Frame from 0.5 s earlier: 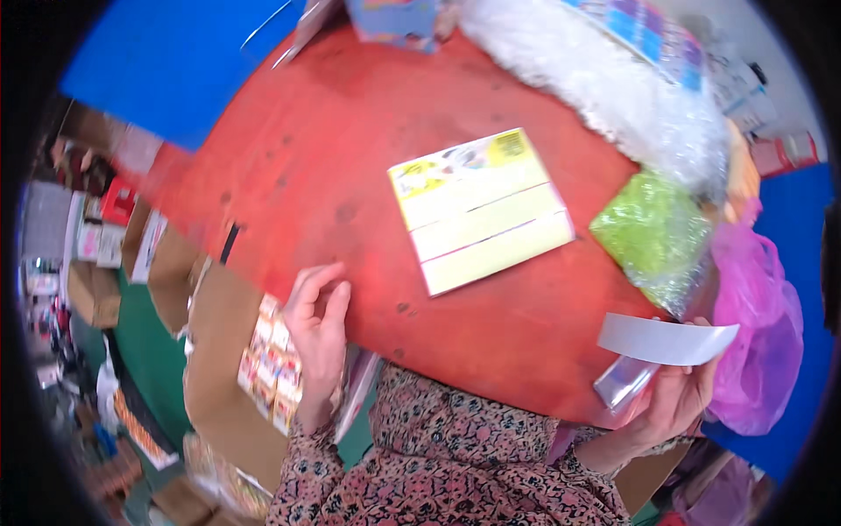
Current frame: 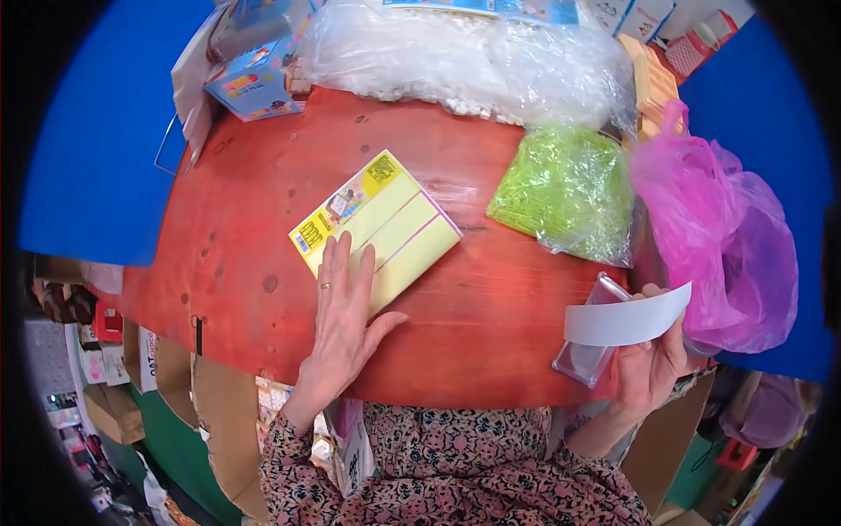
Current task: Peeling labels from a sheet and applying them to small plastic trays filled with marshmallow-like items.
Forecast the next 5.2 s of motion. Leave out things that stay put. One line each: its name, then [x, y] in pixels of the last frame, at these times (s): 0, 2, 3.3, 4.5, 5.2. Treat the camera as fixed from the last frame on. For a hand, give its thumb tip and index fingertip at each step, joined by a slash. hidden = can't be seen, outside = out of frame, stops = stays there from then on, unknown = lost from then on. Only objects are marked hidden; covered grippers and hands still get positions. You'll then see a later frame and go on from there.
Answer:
yellow label sheets: [376, 230] [384, 237] [386, 233] [534, 160] [675, 155]
yellow label strip with white back: [628, 321] [621, 392] stops
left hand: [396, 314]/[369, 250] [380, 313]/[376, 282] [399, 326]/[378, 261] [424, 300]/[462, 273] [601, 177]/[600, 153]
right hand: [681, 311]/[678, 305] [615, 385]/[622, 378] [469, 253]/[486, 227] [624, 240]/[636, 196] [720, 221]/[724, 201]

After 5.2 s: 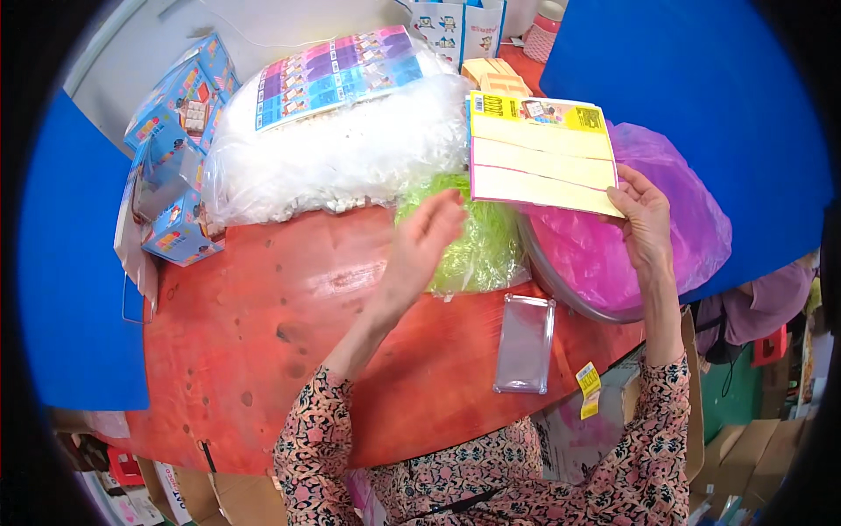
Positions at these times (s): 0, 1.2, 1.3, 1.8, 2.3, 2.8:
yellow label sheets: [541, 153] [421, 93] [416, 98] stops
left hand: [460, 219]/[460, 194] [394, 116]/[376, 108] [395, 123]/[372, 114] [461, 123]/[457, 94] [493, 116]/[476, 108] [507, 113]/[504, 117]
right hand: [608, 188]/[609, 166] [506, 104]/[525, 111] [512, 103]/[529, 116] [551, 126]/[566, 129] [534, 119]/[535, 134] [541, 122]/[538, 125]

